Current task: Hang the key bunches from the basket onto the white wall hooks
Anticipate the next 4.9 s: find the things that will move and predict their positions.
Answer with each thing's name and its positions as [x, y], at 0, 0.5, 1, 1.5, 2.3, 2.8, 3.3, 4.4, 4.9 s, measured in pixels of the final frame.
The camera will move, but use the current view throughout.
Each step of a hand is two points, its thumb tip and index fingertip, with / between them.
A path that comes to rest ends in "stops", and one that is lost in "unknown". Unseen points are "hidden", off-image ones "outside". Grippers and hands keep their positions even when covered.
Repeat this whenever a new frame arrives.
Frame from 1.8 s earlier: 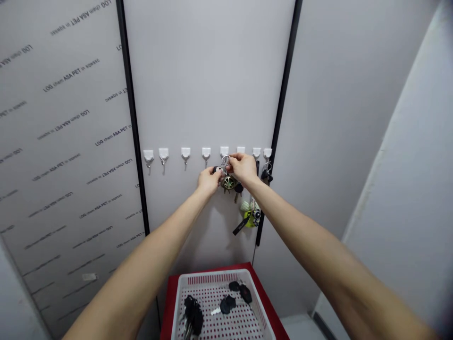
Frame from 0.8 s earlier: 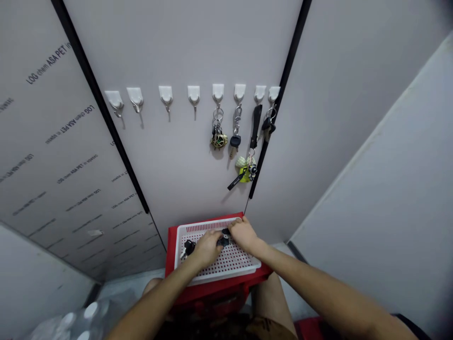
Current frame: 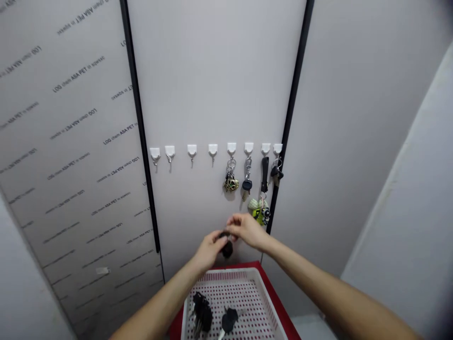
black keys with red-marked fob: [226, 246] [213, 171] [214, 175] stops
black oval-headed key bunch: [205, 318] [205, 318] [205, 318] [205, 318] [204, 316] [203, 323] [205, 323] [209, 262] [204, 217]
left hand: [227, 238]/[231, 237] [210, 167]/[210, 166] [204, 239]/[206, 234] [196, 280]/[201, 276] [196, 289]/[202, 281] [199, 295]/[205, 287] [198, 299]/[207, 285] [194, 245]/[194, 245] [190, 223]/[191, 209]
right hand: [227, 229]/[227, 228] [218, 159]/[212, 157] [216, 234]/[209, 229] [209, 295]/[205, 299] [213, 303]/[203, 296] [209, 307]/[199, 301] [210, 327]/[201, 323] [210, 256]/[205, 265] [198, 204]/[198, 210]

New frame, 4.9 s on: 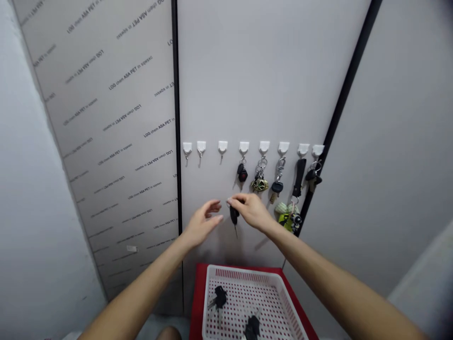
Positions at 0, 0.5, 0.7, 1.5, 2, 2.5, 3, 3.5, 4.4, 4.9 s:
black oval-headed key bunch: [234, 213] [221, 164] [221, 170] stops
black keys with long silver blades: [219, 297] [219, 297] [219, 297] [219, 296] [219, 263] [209, 234] [198, 165] [200, 170] stops
small black key bunch: [252, 328] [252, 328] [252, 328] [252, 328] [252, 328] [252, 328] [252, 328] [252, 328] [237, 295] [206, 231]
left hand: [221, 218]/[221, 204] [218, 162]/[219, 165] [217, 168]/[218, 173] [216, 267]/[219, 265] [222, 260]/[226, 259] [207, 226]/[208, 227] [199, 166]/[197, 161] [196, 177]/[194, 174] [239, 309]/[244, 293] [207, 227]/[208, 224]
right hand: [230, 200]/[228, 206] [224, 152]/[223, 154] [225, 157]/[222, 160] [227, 299]/[220, 295] [226, 248]/[222, 244] [212, 228]/[210, 230] [202, 156]/[199, 156] [208, 170]/[203, 163] [243, 299]/[240, 303] [213, 224]/[211, 228]

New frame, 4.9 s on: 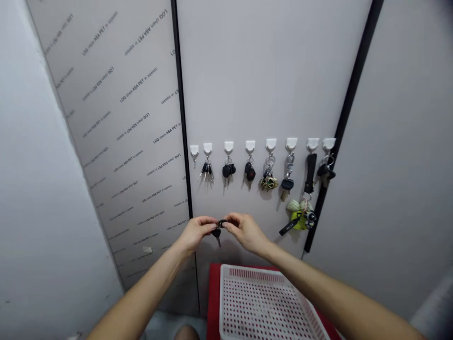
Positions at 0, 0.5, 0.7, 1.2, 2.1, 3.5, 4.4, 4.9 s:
black oval-headed key bunch: [229, 171] [229, 171] [229, 171] [229, 171] [229, 171] [228, 145] [262, 294] [258, 300]
black keys with long silver blades: [207, 170] [207, 170] [207, 170] [207, 170] [207, 170] [206, 155] [249, 302] hidden
small black key bunch: [217, 230] [193, 182] [190, 168] [193, 166] [196, 170] stops
left hand: [218, 227]/[218, 223] [195, 175]/[192, 172] [192, 160]/[191, 159] [192, 160]/[196, 158] [261, 186]/[234, 149] [195, 154]/[199, 153] [245, 306]/[253, 308] [202, 180]/[194, 165]
right hand: [224, 224]/[222, 227] [204, 197]/[199, 187] [203, 203]/[196, 193] [229, 226]/[220, 218] [271, 185]/[294, 147] [227, 147]/[229, 140] [271, 305]/[259, 297] [248, 176]/[252, 167]

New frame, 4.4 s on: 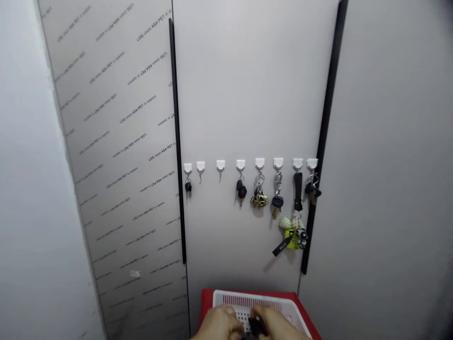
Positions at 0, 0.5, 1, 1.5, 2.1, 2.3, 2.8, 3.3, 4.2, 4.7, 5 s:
key bunch with brass wheel charm: [259, 196] [259, 196] [259, 196] [259, 196] [259, 196] [278, 195] [292, 176] [277, 264] [309, 329] stops
keys with silver carabiner: [277, 196] [277, 196] [277, 196] [277, 196] [277, 196] [281, 194] [289, 165] [272, 260] [280, 308] stops
black strap keychain with green charms: [294, 230] [294, 230] [294, 230] [294, 230] [294, 230] [294, 230] [294, 230] [294, 230] [322, 230] [350, 225] [338, 252]
black keys on large ring: [312, 189] [312, 189] [312, 189] [312, 189] [312, 189] [312, 189] [312, 189] [312, 189] [314, 189] [331, 171] [309, 196]
black keys with red-marked fob: [241, 190] [242, 189] [242, 169] [260, 303] [283, 336] [283, 336] [283, 336] hidden hidden hidden hidden
small black key bunch: [188, 187] [188, 187] [182, 169] [241, 298] hidden hidden hidden hidden hidden hidden hidden
left hand: outside [194, 197]/[187, 183] [182, 173]/[185, 164] [236, 307]/[247, 294] [254, 263]/[255, 247] [264, 202]/[250, 192] [269, 167]/[271, 167] [263, 255]/[266, 253] [294, 222]/[294, 211] [330, 202]/[335, 188] [319, 231]/[326, 219]
right hand: [266, 339]/[253, 330] [238, 194]/[242, 186] [242, 169]/[241, 162] [264, 314]/[255, 308] [281, 271]/[272, 264] [283, 202]/[281, 197] [292, 166]/[287, 163] [274, 263]/[269, 258] [308, 196]/[322, 182] [335, 171]/[327, 162] [318, 202]/[307, 194]

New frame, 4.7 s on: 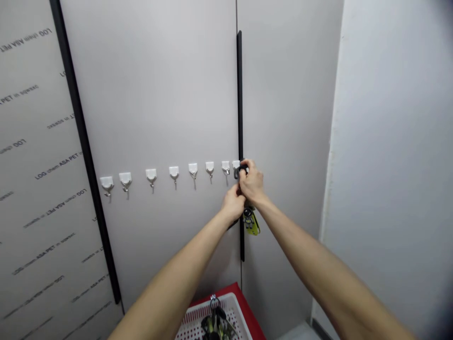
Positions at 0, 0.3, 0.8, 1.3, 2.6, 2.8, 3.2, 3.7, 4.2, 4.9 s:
keys with silver carabiner: [217, 310] [217, 310] [217, 310] [217, 310] [210, 308] [206, 304] [202, 292] [202, 254] [149, 223] [107, 217]
black strap keychain with green charms: [249, 218] [240, 244] outside [230, 339] stops
black keys on large ring: [244, 171] [227, 196] [211, 304] [210, 326] stops
left hand: [244, 197]/[248, 185] [235, 226]/[240, 214] [205, 312]/[211, 298] [202, 294]/[204, 284] [209, 321]/[213, 318] [207, 314]/[210, 315] [201, 276]/[204, 283] [199, 248]/[201, 243] [143, 228]/[142, 210] [96, 222]/[101, 204]
right hand: [244, 171]/[240, 164] [231, 201]/[224, 195] [219, 307]/[209, 305] [209, 290]/[213, 302] [210, 303]/[216, 306] [211, 298]/[209, 304] [204, 285]/[204, 291] [201, 242]/[200, 244] [144, 211]/[142, 213] [98, 204]/[97, 206]

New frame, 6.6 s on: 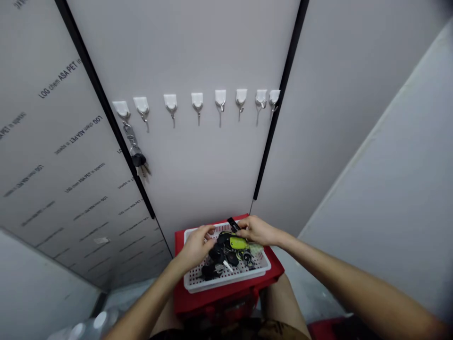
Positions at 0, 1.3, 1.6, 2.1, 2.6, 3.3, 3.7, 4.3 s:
black strap keychain with green charms: [241, 245] [217, 224] [228, 226] [176, 228] [165, 198] [161, 180] [158, 183] [158, 183]
left hand: [213, 239]/[216, 229] [198, 218]/[204, 196] [190, 215]/[206, 191] [174, 187]/[196, 167] [148, 155]/[155, 154] [149, 151]/[150, 149] [171, 214]/[170, 201] [208, 239]/[212, 239]
right hand: [238, 236]/[240, 241] [223, 200]/[220, 207] [220, 190]/[219, 203] [179, 197]/[177, 200] [141, 137]/[146, 139] [148, 140]/[152, 137] [213, 227]/[209, 226] [224, 248]/[222, 248]

